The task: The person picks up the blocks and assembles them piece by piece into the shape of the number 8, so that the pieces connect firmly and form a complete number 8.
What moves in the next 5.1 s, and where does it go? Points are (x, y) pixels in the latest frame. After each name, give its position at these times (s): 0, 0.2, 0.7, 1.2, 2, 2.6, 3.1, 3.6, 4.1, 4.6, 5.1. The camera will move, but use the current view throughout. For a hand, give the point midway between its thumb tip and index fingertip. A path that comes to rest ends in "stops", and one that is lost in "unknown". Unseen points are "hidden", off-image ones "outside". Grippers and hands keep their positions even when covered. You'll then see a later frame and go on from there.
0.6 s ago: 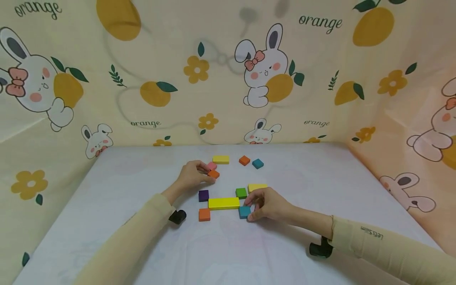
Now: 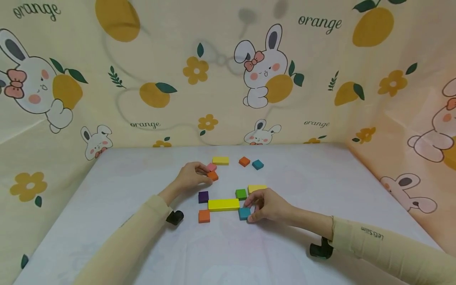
orange square block: (213, 176) (212, 176) (212, 176) (212, 177) (201, 197) (203, 226) (204, 232) (208, 229) stops
left hand: (215, 176) (216, 177) (216, 177) (215, 177) (204, 200) (206, 227) (205, 231) (209, 230) (210, 228) (205, 212) (205, 211)

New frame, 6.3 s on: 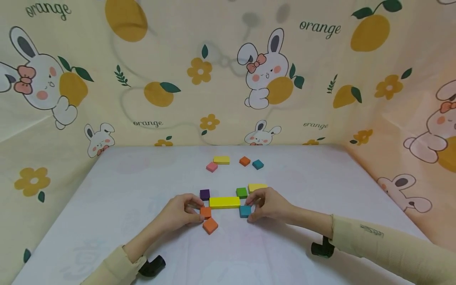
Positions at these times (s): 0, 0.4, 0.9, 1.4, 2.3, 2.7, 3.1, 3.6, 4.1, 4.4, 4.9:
teal square block: (258, 165) (258, 165) (258, 165) (258, 165) (257, 164) (258, 165) (257, 165) (259, 160) (264, 161) (261, 168) (250, 196)
right hand: (251, 210) (262, 182) (266, 157) (265, 159) (262, 164) (262, 164) (262, 165) (263, 160) (269, 162) (266, 170) (254, 198)

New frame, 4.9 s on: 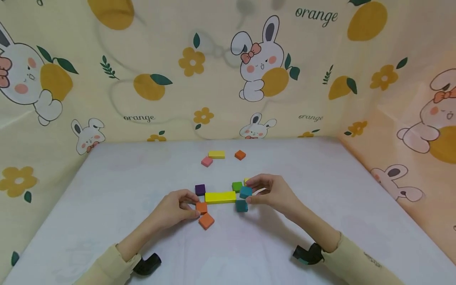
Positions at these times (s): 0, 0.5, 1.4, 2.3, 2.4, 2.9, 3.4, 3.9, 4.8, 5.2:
teal square block: (246, 192) (241, 212) (241, 220) stops
right hand: (251, 192) (244, 212) (246, 220) (248, 219) (248, 219) (247, 217) (247, 217) (248, 214) (261, 181) (262, 176)

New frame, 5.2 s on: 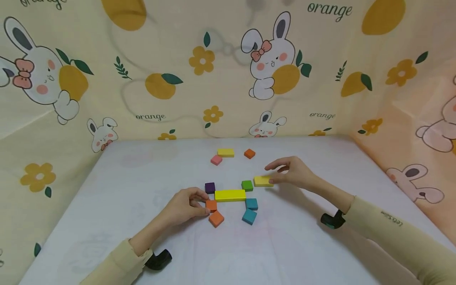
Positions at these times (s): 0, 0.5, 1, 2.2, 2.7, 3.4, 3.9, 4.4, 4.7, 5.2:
pale yellow rectangular block: (264, 181) (264, 181) (263, 181) (265, 180) (267, 171) (244, 207) (237, 218) (235, 223) (234, 224) (232, 226)
right hand: (271, 175) (270, 175) (268, 180) (270, 179) (273, 170) (250, 205) (242, 218) (240, 222) (239, 224) (238, 225)

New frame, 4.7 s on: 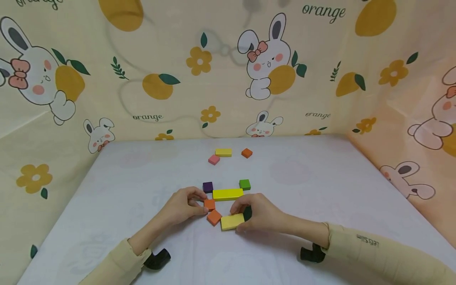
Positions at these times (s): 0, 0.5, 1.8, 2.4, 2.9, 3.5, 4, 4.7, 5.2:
left hand: (212, 204) (212, 204) (218, 213) (219, 216) (218, 216) (218, 216) (226, 221) (229, 224) (229, 223)
right hand: (237, 222) (236, 224) (238, 221) (237, 223) (237, 223) (238, 223) (253, 210) (252, 215) (251, 215)

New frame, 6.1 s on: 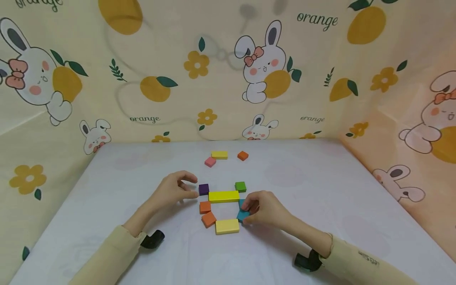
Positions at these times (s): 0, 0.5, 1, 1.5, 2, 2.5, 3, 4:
right hand: (247, 217) (247, 217) (247, 217) (251, 194) (257, 156) (257, 151) (252, 153) (249, 156)

